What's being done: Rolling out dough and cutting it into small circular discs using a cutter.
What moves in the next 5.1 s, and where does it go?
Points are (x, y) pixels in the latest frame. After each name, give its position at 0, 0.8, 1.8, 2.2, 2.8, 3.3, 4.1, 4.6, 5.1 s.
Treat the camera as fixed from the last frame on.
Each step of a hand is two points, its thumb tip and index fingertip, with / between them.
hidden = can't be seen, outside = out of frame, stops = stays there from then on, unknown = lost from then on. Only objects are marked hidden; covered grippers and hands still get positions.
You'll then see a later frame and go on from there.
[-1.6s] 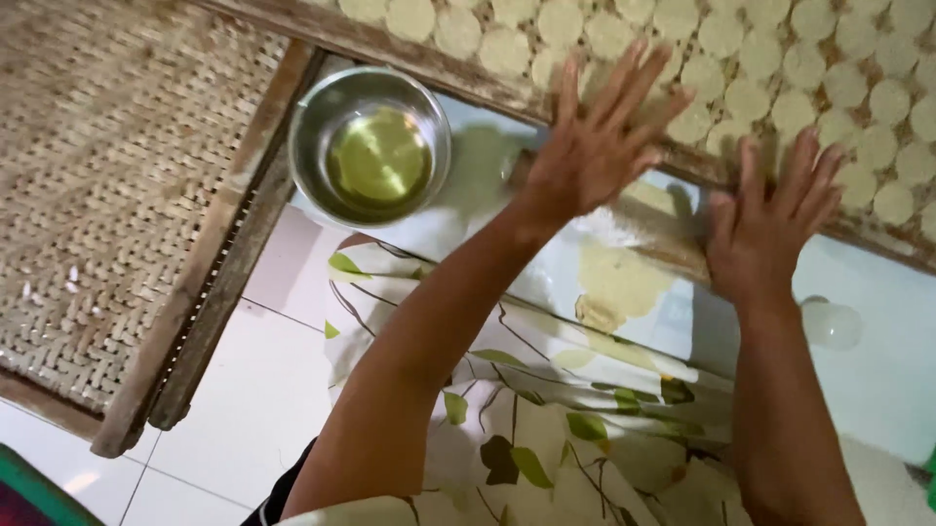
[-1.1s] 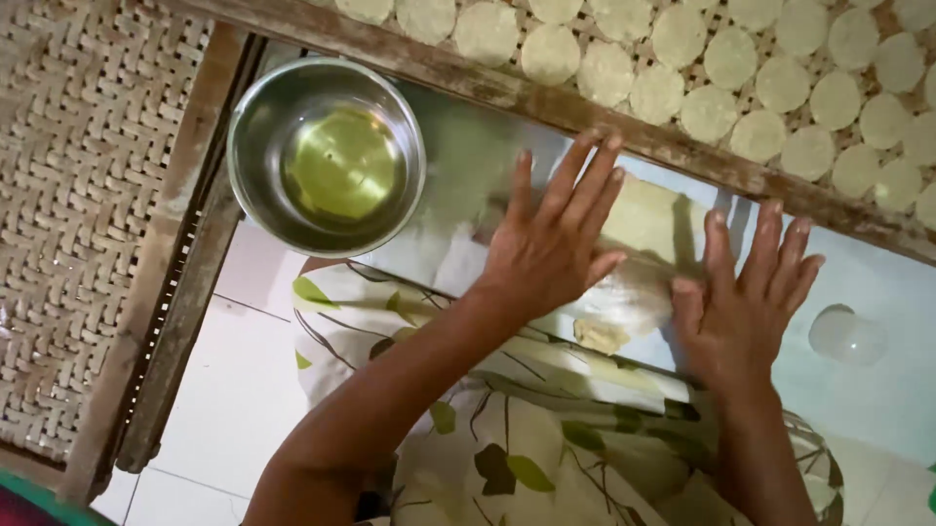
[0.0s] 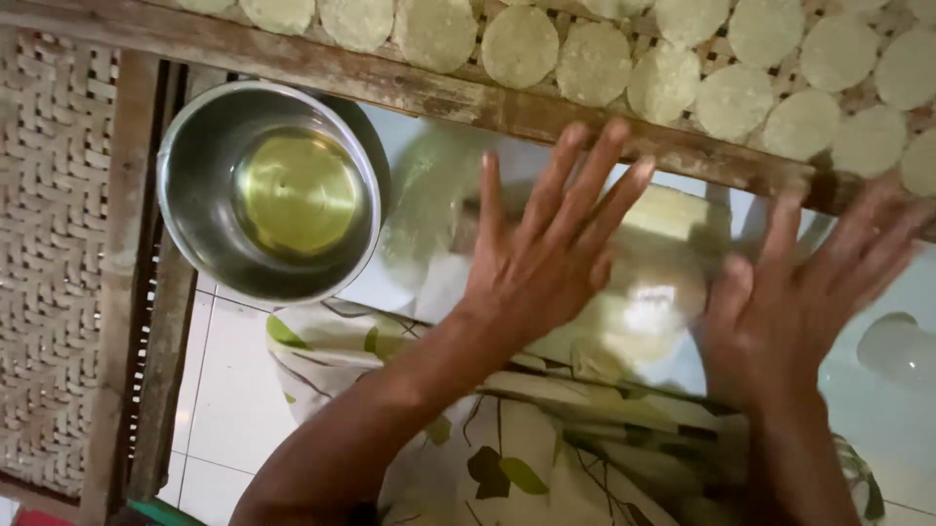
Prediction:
wooden rolling pin: (636, 278) (634, 320) (692, 338) (659, 327) (646, 301) (665, 269) (616, 362) (635, 268) (653, 305)
left hand: (613, 249)/(639, 169) (559, 311)/(604, 288) (663, 282)/(644, 289) (561, 327)/(642, 273) (599, 284)/(629, 202) (646, 133)/(705, 76) (535, 343)/(570, 325) (540, 246)/(564, 226) (544, 305)/(577, 285)
right hand: (750, 251)/(786, 194) (686, 378)/(722, 317) (758, 435)/(762, 335) (720, 366)/(723, 309) (663, 335)/(702, 254) (741, 219)/(780, 134) (658, 395)/(672, 356) (700, 318)/(715, 272) (676, 360)/(719, 304)

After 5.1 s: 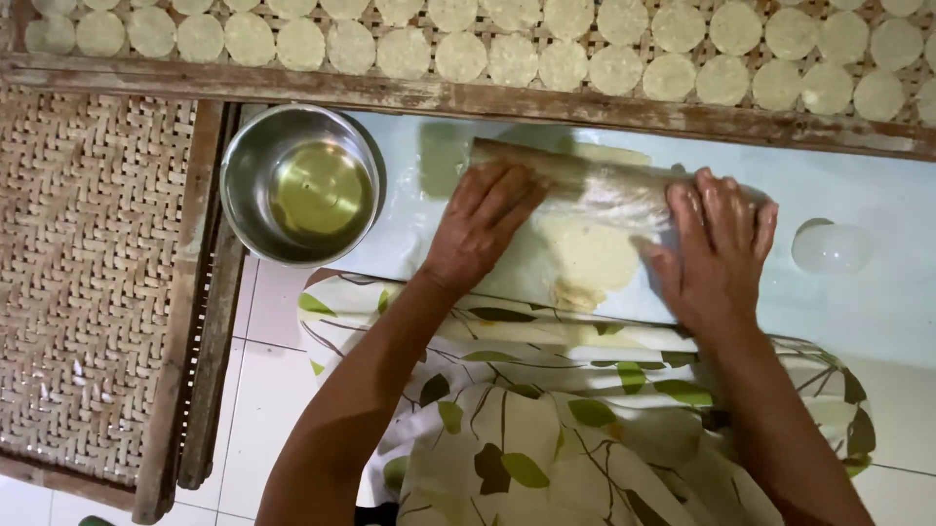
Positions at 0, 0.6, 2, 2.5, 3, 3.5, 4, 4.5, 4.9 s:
wooden rolling pin: (617, 190) (616, 175) (616, 195) (613, 210) (615, 228) (624, 178) (613, 206) (614, 236) (620, 207)
left hand: (528, 209)/(548, 177) (576, 125)/(598, 65) (574, 192)/(547, 113) (558, 221)/(568, 146) (564, 252)/(593, 202) (577, 171)/(608, 147) (547, 210)/(590, 168) (562, 247)/(597, 198) (558, 211)/(575, 166)
right hand: (650, 241)/(677, 185) (710, 140)/(717, 83) (678, 180)/(702, 116) (655, 213)/(677, 148) (676, 282)/(666, 209) (659, 240)/(667, 184) (663, 286)/(657, 213) (659, 285)/(643, 208) (644, 238)/(670, 165)

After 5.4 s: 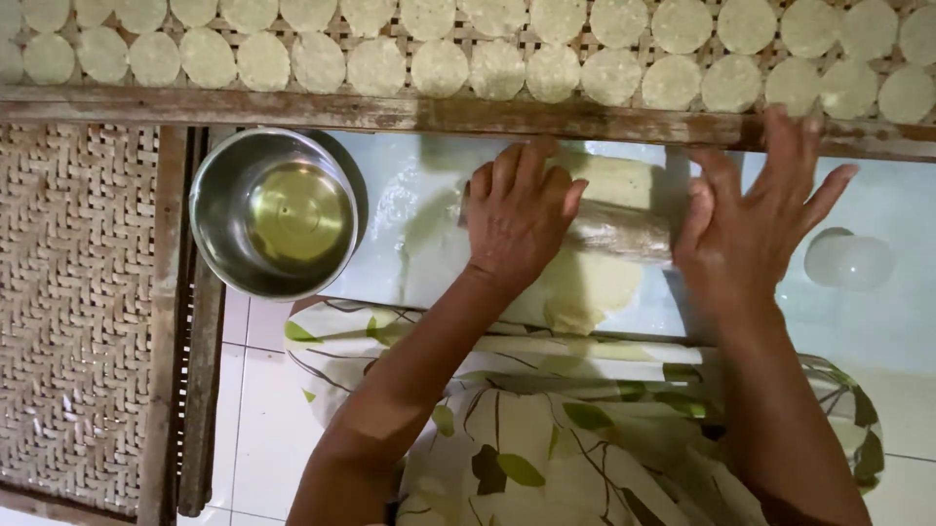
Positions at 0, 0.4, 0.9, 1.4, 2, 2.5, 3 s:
wooden rolling pin: (614, 231) (610, 197) (618, 190) (614, 260) (606, 270) (609, 214) (635, 183)
left hand: (581, 183)/(555, 186) (526, 105)/(614, 56) (636, 124)/(633, 52) (553, 262)/(561, 221) (527, 273)/(539, 247) (541, 208)/(553, 199) (576, 142)/(568, 146)
right hand: (700, 173)/(703, 157) (698, 109)/(722, 87) (653, 125)/(680, 43) (620, 285)/(661, 214) (653, 306)/(655, 273) (696, 172)/(686, 162) (638, 226)/(641, 184)

